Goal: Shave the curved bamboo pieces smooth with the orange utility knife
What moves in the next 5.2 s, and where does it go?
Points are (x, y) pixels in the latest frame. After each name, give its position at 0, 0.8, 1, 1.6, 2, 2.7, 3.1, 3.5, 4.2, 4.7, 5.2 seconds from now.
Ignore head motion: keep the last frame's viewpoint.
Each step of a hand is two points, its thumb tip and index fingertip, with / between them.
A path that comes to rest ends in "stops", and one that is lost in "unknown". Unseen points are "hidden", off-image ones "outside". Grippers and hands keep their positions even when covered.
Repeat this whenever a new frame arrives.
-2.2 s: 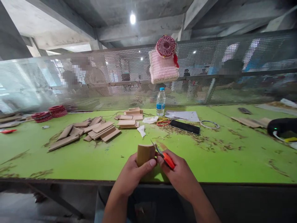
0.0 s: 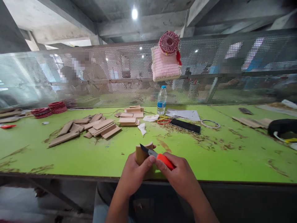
curved bamboo piece: (144, 160) (145, 160) (145, 159) (143, 158) (143, 159) (149, 136) (150, 135) (150, 142) (149, 140) stops
orange utility knife: (161, 159) (160, 157) (160, 156) (164, 151) (166, 151) (164, 129) (162, 134) stops
left hand: (154, 155)/(154, 149) (154, 153)/(155, 155) (154, 152)/(154, 159) (151, 148)/(152, 154) (146, 148)/(151, 150) (162, 131)/(161, 133) (158, 136)/(161, 133) (158, 141)/(158, 141) (156, 138)/(158, 136) (158, 139)/(158, 139) (160, 138)/(157, 140)
right hand: (155, 160)/(165, 169) (156, 158)/(165, 167) (156, 157)/(165, 166) (158, 153)/(164, 161) (162, 154)/(162, 150) (159, 132)/(165, 135) (157, 136)/(163, 139) (156, 137)/(161, 139) (155, 137)/(162, 141) stops

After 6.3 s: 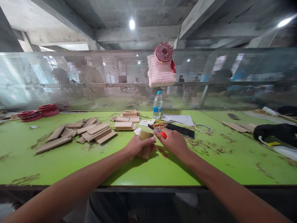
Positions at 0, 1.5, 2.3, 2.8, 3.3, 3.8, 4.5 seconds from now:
orange utility knife: (161, 133) (162, 136) (158, 139) (162, 136) (158, 141) (161, 138) (158, 141)
right hand: (155, 134)/(164, 140) (156, 136)/(163, 141) (153, 140)/(161, 145) (156, 134)/(164, 141) (152, 142)/(160, 146) (154, 137)/(163, 143) (153, 141)/(161, 145)

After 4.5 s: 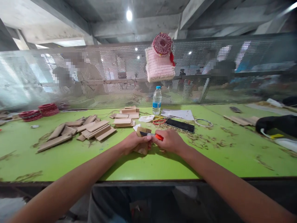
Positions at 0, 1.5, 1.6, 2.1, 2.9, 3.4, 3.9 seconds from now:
curved bamboo piece: (143, 140) (139, 138) (139, 139) (137, 141) stops
orange utility knife: (156, 136) (153, 139) (152, 141) (150, 139) stops
left hand: (153, 137)/(152, 141) (140, 126)/(148, 126) (142, 125)/(148, 127) (145, 127)/(149, 133) (145, 126)/(148, 132) (145, 125)/(148, 131) (144, 124)/(147, 130)
right hand: (151, 137)/(160, 141) (150, 137)/(156, 143) (149, 140)/(155, 144) (146, 142)/(152, 142) (145, 142)/(153, 143) (145, 143)/(152, 142) (144, 140)/(153, 141)

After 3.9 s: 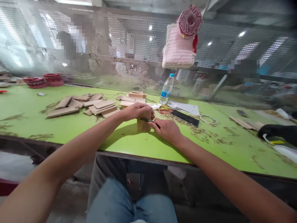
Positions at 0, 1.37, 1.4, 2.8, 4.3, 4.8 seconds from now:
orange utility knife: (155, 123) (155, 129) (154, 127) (153, 127) (151, 129) (151, 129)
right hand: (149, 124)/(156, 126) (149, 128)/(156, 130) (149, 127)/(156, 129) (149, 128)/(153, 129) (146, 129)/(152, 130) (146, 129)/(151, 130)

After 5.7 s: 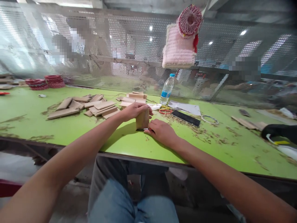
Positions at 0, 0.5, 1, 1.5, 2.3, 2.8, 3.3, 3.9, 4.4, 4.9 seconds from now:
curved bamboo piece: (142, 119) (143, 119) (143, 119) (142, 118) (142, 120) (142, 119) (141, 119) (142, 123) (150, 140) (143, 142)
orange utility knife: (149, 129) (149, 129) (149, 128) (148, 128) (149, 130) (149, 130) (156, 123) (166, 123) (174, 130) (175, 131)
left hand: (152, 107)/(151, 114) (152, 107)/(152, 114) (151, 107)/(152, 114) (151, 107)/(152, 114) (151, 107)/(152, 114) (151, 107)/(152, 114) (149, 108)/(150, 112) (131, 119)/(129, 118) (155, 144)/(150, 136) (155, 138)/(156, 140)
right hand: (145, 132)/(150, 132) (144, 131)/(150, 131) (144, 130)/(149, 131) (145, 130)/(149, 130) (145, 131)/(150, 132) (144, 131)/(150, 132) (153, 122)/(156, 126) (159, 120)/(155, 123) (163, 128)/(160, 134) (178, 131)/(162, 135)

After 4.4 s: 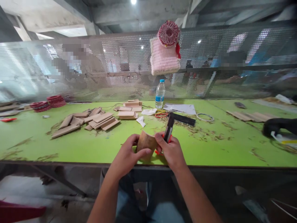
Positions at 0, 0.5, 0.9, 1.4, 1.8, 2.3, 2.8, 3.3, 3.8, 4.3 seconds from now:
curved bamboo piece: (146, 146) (140, 149) (141, 150) (140, 151) (140, 149) (141, 150) (142, 148) (142, 148) stops
orange utility knife: (168, 133) (168, 134) (156, 142) (156, 142) (158, 138) (156, 142) (161, 136) (159, 136) (160, 133) (157, 139)
left hand: (151, 149)/(146, 142) (150, 143)/(152, 145) (152, 147)/(152, 147) (153, 146)/(152, 147) (152, 141)/(151, 146) (155, 146)/(152, 149) (156, 142)/(152, 147) (156, 137)/(153, 147) (151, 146)/(149, 142) (150, 149)/(148, 142)
right hand: (156, 133)/(156, 138) (169, 135)/(157, 140) (150, 144)/(156, 145) (150, 143)/(159, 146) (152, 138)/(160, 142) (150, 142)/(159, 146) (154, 135)/(163, 143) (152, 136)/(161, 142) (158, 138)/(159, 138) (156, 142)/(159, 145)

